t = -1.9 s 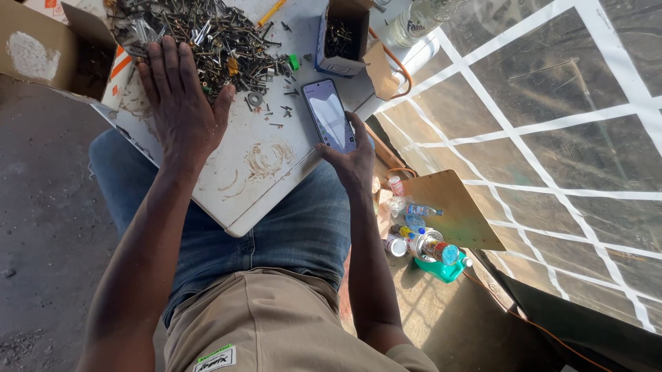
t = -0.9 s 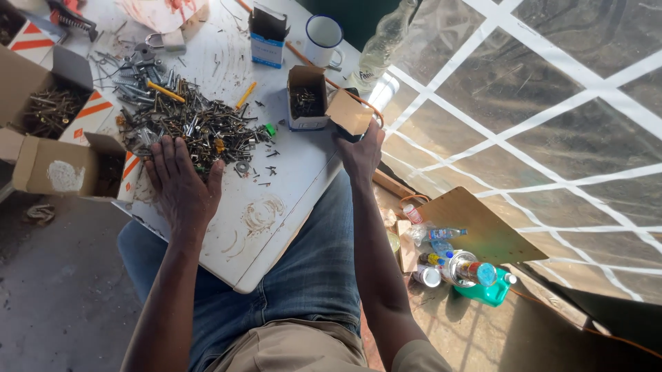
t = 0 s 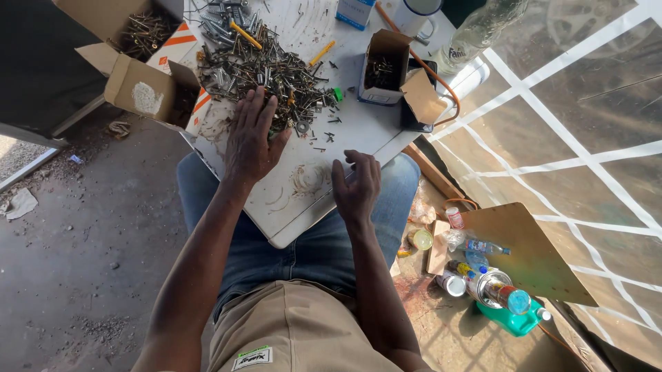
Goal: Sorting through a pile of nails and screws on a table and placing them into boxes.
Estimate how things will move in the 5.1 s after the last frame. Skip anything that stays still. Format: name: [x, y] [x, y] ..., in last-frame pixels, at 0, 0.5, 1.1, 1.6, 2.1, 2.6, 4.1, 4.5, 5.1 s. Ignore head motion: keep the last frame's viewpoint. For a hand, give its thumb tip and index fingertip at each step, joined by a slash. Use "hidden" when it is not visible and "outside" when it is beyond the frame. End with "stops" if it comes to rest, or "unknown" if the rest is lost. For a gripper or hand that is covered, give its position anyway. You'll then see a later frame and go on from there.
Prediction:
small orange plastic piece: [291, 98] [294, 97] [300, 169] stops
small bunch of dark screws: hidden hidden [311, 114] [334, 112] [323, 137] [321, 121] [296, 118] hidden hidden
left hand: [290, 128]/[275, 97] [232, 113]/[232, 94] [246, 115]/[242, 91] [273, 135]/[277, 117] [268, 131]/[273, 116] [247, 119]/[255, 111] [226, 117]/[236, 111] [221, 115]/[228, 109] [221, 117]/[229, 111]
right hand: [337, 160]/[347, 152] [295, 109]/[304, 91] [309, 119]/[312, 114] [334, 119]/[333, 116] [338, 110]/[321, 115] [335, 93]/[316, 105] [294, 104]/[294, 103] [265, 112]/[272, 113] [292, 99]/[289, 94]

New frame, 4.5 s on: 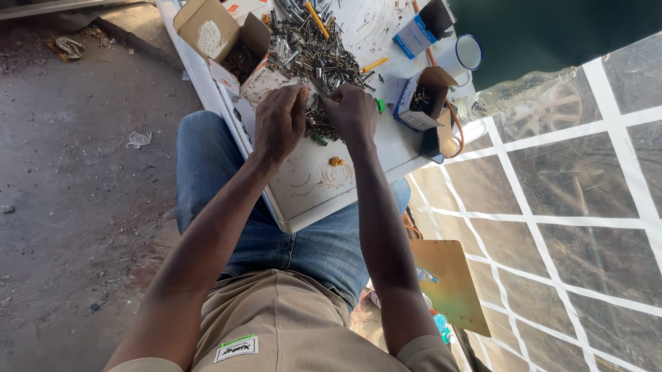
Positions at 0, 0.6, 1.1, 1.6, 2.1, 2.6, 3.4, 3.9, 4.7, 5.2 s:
right hand: [325, 100]/[328, 103] [349, 96]/[348, 91] [366, 73]/[369, 75] [353, 93]/[351, 91] [351, 71]/[359, 73] [345, 86]/[348, 83] [348, 67]/[356, 77] [368, 63]/[373, 67] [330, 79]/[334, 78] [339, 74]/[328, 61]

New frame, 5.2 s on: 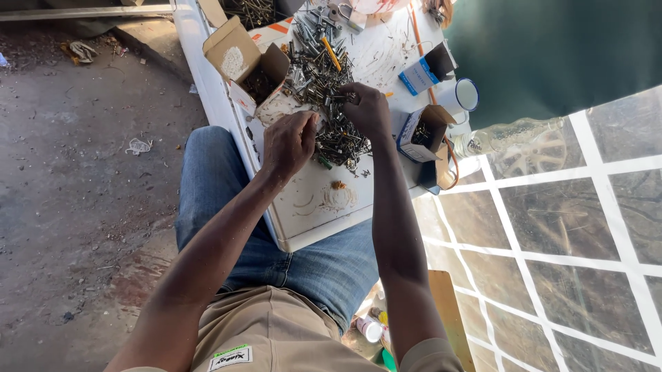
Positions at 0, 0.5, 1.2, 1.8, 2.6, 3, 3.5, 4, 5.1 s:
slim yellow wall plug with screw: [387, 95] [387, 95] [387, 95] [387, 95] [366, 90] [377, 89] stops
small bunch of dark screws: hidden hidden [365, 134] [382, 134] [388, 123] [391, 117] [371, 125] hidden [404, 113]
right hand: [348, 103]/[339, 90] [351, 108]/[350, 108] [368, 119]/[362, 130] [391, 111]/[385, 110] [368, 110]/[368, 115] [403, 89]/[392, 99] [376, 92]/[367, 110] [420, 116]/[422, 115] [410, 104]/[410, 96]

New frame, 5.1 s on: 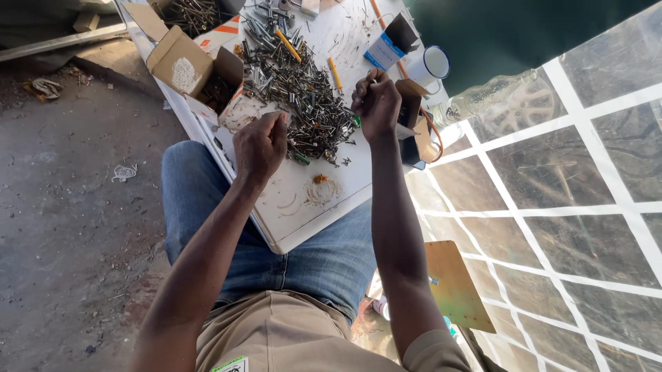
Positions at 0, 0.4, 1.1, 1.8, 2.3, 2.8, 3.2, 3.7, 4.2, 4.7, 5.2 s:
small bunch of dark screws: [367, 95] hidden hidden [340, 142] hidden hidden hidden [341, 151] [335, 145] [315, 144] [315, 150]
left hand: [284, 116]/[285, 114] [284, 116]/[285, 117] [281, 115]/[283, 115] [281, 114]/[283, 114] [279, 113]/[282, 114] [279, 114]/[280, 115] [278, 112]/[280, 113] [278, 114]/[280, 115] [283, 114]/[284, 115] [321, 152]/[314, 141] [312, 143]/[309, 146]
right hand: [371, 85]/[370, 77] [354, 115]/[352, 116] [331, 119]/[333, 115] [344, 127]/[346, 127] [307, 151]/[309, 146] [309, 148]/[309, 140] [321, 141]/[324, 141] [342, 140]/[342, 139] [339, 134]/[330, 130] [317, 136]/[308, 126] [315, 136]/[307, 128]

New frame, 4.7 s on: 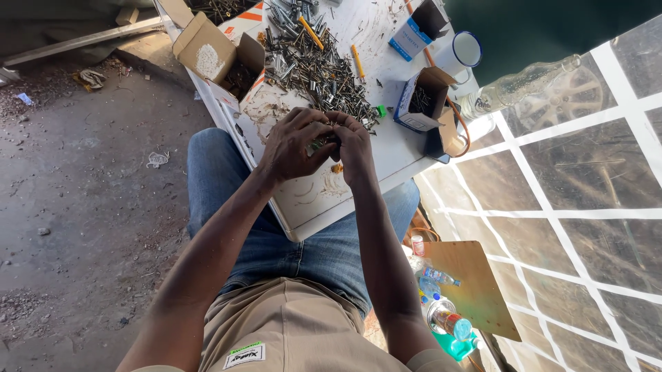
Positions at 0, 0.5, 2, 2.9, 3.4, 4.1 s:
left hand: [338, 142]/[331, 130] [329, 132]/[326, 135] [297, 102]/[297, 107] stops
right hand: [335, 126]/[327, 116] [334, 126]/[325, 118] [319, 130]/[311, 119] [384, 117]/[383, 133] [361, 120]/[361, 114] [356, 118]/[355, 117]

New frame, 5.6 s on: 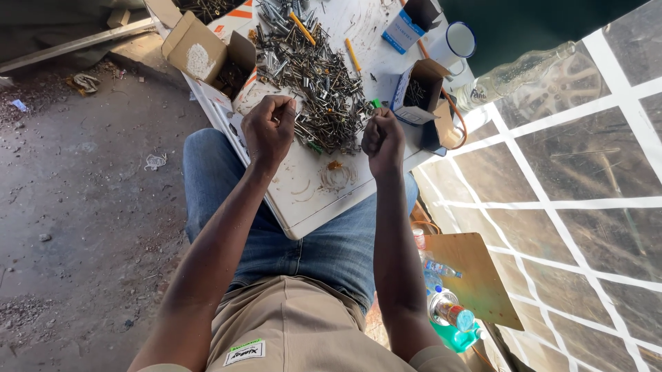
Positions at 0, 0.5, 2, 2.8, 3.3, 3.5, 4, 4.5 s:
left hand: [291, 99]/[291, 102] [291, 99]/[292, 101] [291, 101]/[291, 101] [289, 100]/[290, 103] [300, 103]/[300, 102] [306, 101]/[309, 98] [342, 74]/[347, 73] [327, 47]/[332, 42]
right hand: [376, 118]/[375, 117] [341, 121]/[344, 114] [374, 111]/[371, 115] [355, 118]/[356, 122] [392, 108]/[381, 128] [402, 115]/[387, 131] [412, 117]/[399, 134] [414, 117]/[400, 134]

